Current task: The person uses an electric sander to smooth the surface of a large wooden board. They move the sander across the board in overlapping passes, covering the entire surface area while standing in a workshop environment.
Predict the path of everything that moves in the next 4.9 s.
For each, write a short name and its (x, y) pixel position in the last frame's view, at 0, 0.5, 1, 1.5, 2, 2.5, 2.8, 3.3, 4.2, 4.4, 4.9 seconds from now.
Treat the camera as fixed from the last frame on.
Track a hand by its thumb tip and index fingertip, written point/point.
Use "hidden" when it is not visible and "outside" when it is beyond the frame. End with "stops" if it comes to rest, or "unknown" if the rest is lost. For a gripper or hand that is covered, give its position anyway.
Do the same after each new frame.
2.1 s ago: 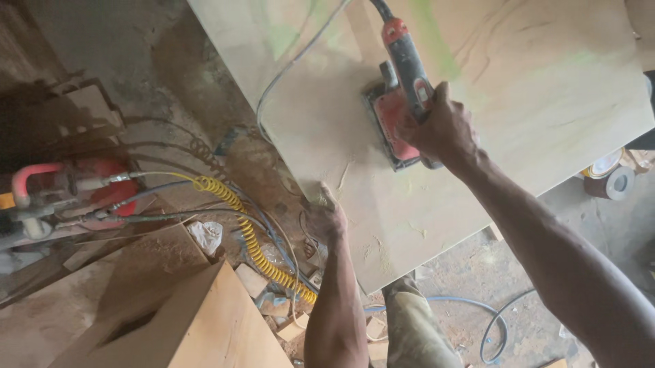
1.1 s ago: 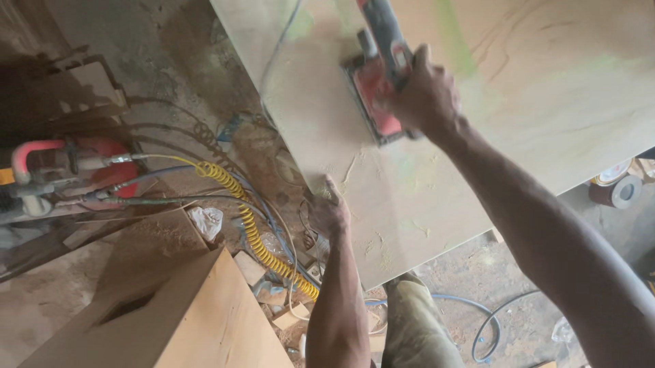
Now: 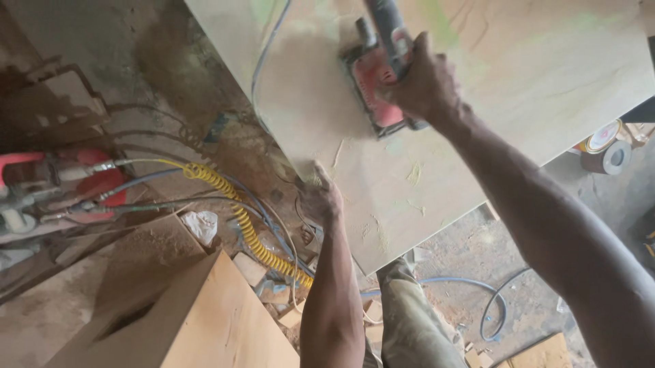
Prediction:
red and grey electric sander: (392, 59) (439, 135) (430, 145) (391, 168) (372, 123) (401, 152) (397, 146) (397, 136) (394, 97) (381, 104) (379, 88)
left hand: (318, 165)/(301, 177) (318, 165)/(304, 177) (329, 171)/(293, 171) (421, 191)/(393, 161) (400, 144)/(369, 112) (424, 187)/(408, 150) (400, 182)/(405, 168) (373, 146)/(367, 134) (385, 111)/(373, 107) (374, 114)/(364, 118) (366, 101)/(355, 98)
right hand: (373, 93)/(410, 54) (420, 175)/(458, 152) (413, 182)/(450, 160) (394, 214)/(411, 175) (453, 175)/(475, 121) (426, 194)/(439, 154) (430, 178)/(435, 138) (456, 163)/(445, 98) (431, 114)/(407, 63) (418, 118)/(395, 69) (413, 106)/(389, 50)

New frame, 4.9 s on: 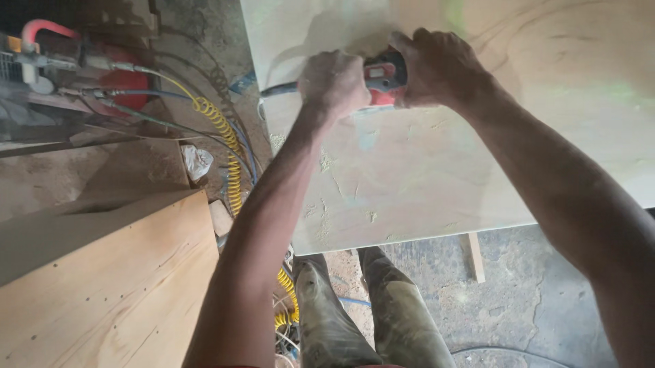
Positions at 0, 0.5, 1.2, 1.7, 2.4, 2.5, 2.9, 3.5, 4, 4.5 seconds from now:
red and grey electric sander: (372, 78) (369, 51) (381, 127) (388, 133) (383, 126) (389, 127) (385, 129) (381, 126) (390, 129) (388, 121)
left hand: (359, 87)/(350, 81) (359, 64)/(347, 48) (374, 140)/(367, 130) (380, 144)/(372, 137) (381, 138)/(368, 119) (384, 139)/(373, 124) (384, 141)/(374, 115) (370, 137)/(369, 113) (376, 139)/(376, 107) (383, 129)/(374, 106)
right hand: (398, 106)/(392, 42) (393, 76)/(385, 10) (411, 152)/(407, 109) (415, 161)/(414, 116) (403, 151)/(405, 101) (410, 153)/(414, 102) (411, 152)/(409, 98) (406, 147)/(399, 98) (411, 150)/(413, 98) (410, 138)/(414, 90)

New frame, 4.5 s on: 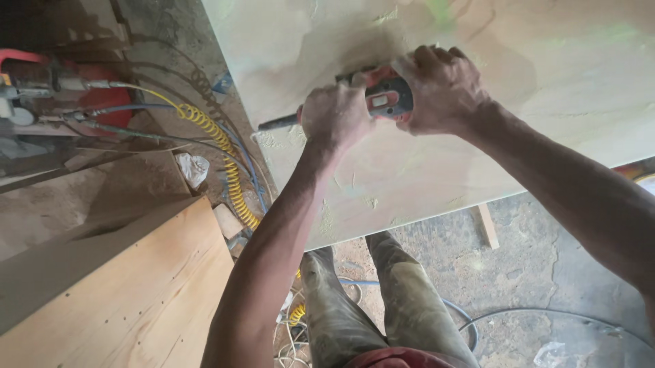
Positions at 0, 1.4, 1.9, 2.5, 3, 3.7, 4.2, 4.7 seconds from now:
red and grey electric sander: (375, 98) (342, 51) (359, 151) (332, 12) (347, 144) outside (316, 18) (319, 42)
left hand: (371, 108)/(358, 84) (351, 69)/(324, 57) (341, 135)/(347, 121) (345, 25)/outside (346, 130)/(332, 116) outside outside (331, 7)/outside
right hand: (400, 113)/(397, 61) (375, 76)/(371, 26) (377, 185)/(379, 135) (356, 49)/outside (360, 182)/(371, 136) outside (306, 66)/(345, 18) (302, 69)/(340, 42)

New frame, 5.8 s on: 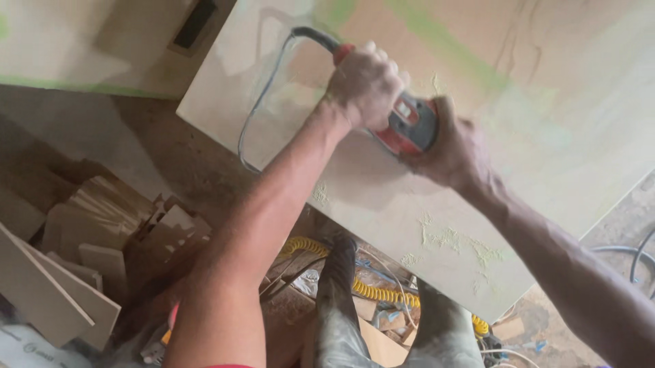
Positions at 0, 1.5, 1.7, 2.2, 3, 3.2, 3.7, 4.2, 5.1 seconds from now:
red and grey electric sander: (400, 113) (344, 80) (354, 76) (359, 93) (355, 82) (342, 79) (344, 81) (346, 72) (373, 67)
left hand: (393, 94)/(385, 90) (335, 64)/(331, 55) (351, 60)/(340, 55) (353, 70)/(346, 63) (355, 69)/(346, 61) (340, 66)/(333, 58) (337, 67)/(336, 55) (332, 64)/(334, 52) (362, 51)/(360, 42)
right hand: (402, 160)/(424, 110) (354, 121)/(373, 72) (362, 121)/(381, 69) (361, 128)/(384, 81) (364, 126)/(381, 76) (351, 123)/(370, 75) (351, 121)/(372, 70) (357, 116)/(375, 65) (376, 113)/(400, 59)

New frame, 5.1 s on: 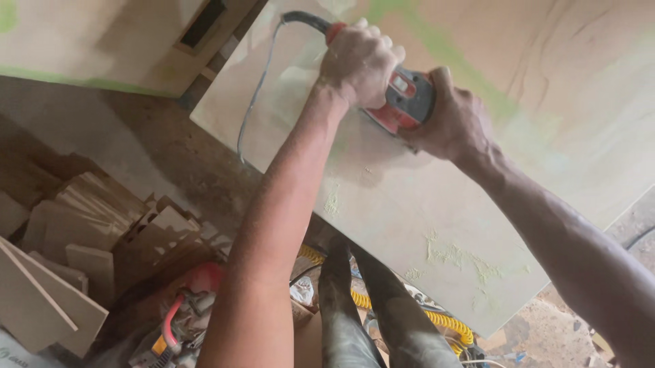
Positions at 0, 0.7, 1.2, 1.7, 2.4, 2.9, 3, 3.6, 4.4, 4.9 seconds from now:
red and grey electric sander: (396, 89) (415, 116) (444, 175) (373, 89) (444, 219) (343, 109) (334, 137) (331, 155) (313, 126) (288, 135)
left hand: (386, 72)/(385, 64) (411, 97)/(405, 92) (443, 148)/(433, 149) (370, 70)/(366, 64) (439, 201)/(430, 196) (337, 119)/(323, 112) (330, 151)/(320, 148) (323, 144)/(311, 152) (304, 107)/(305, 113) (294, 120)/(279, 122)
right hand: (396, 134)/(424, 84) (410, 155)/(440, 112) (445, 211)/(466, 171) (382, 128)/(403, 82) (450, 252)/(463, 212) (377, 136)/(369, 89) (374, 155)/(355, 109) (343, 194)/(360, 147) (324, 170)/(348, 131) (305, 178)/(321, 134)

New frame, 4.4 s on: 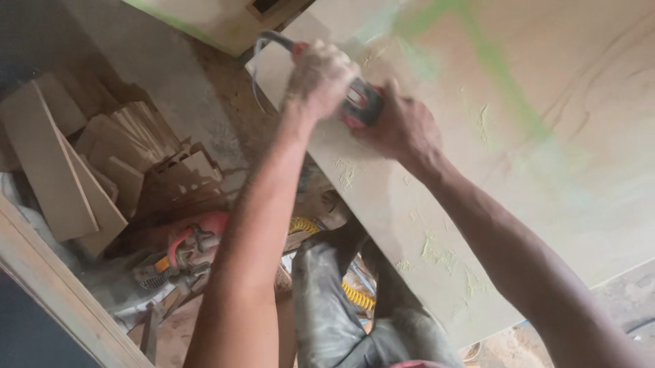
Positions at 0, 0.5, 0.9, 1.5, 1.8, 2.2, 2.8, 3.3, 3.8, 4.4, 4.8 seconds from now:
red and grey electric sander: (350, 96) (326, 99) (343, 150) (353, 149) (362, 94) (358, 108) (391, 155) (402, 140) (407, 124) (411, 135) (411, 133)
left hand: (347, 77)/(347, 83) (335, 88)/(321, 88) (338, 132)/(340, 137) (352, 129)/(355, 127) (362, 78)/(356, 80) (363, 87)/(356, 90) (391, 125)/(396, 118) (400, 183)/(390, 134) (419, 150)/(404, 132) (412, 152)/(405, 142) (421, 149)/(411, 136)
right hand: (350, 138)/(380, 108) (331, 141)/(355, 105) (336, 185)/(366, 159) (343, 184)/(377, 158) (346, 137)/(384, 111) (343, 152)/(381, 127) (372, 195)/(411, 171) (390, 182)/(432, 164) (385, 165)/(430, 146) (383, 176)/(429, 158) (384, 177)/(430, 146)

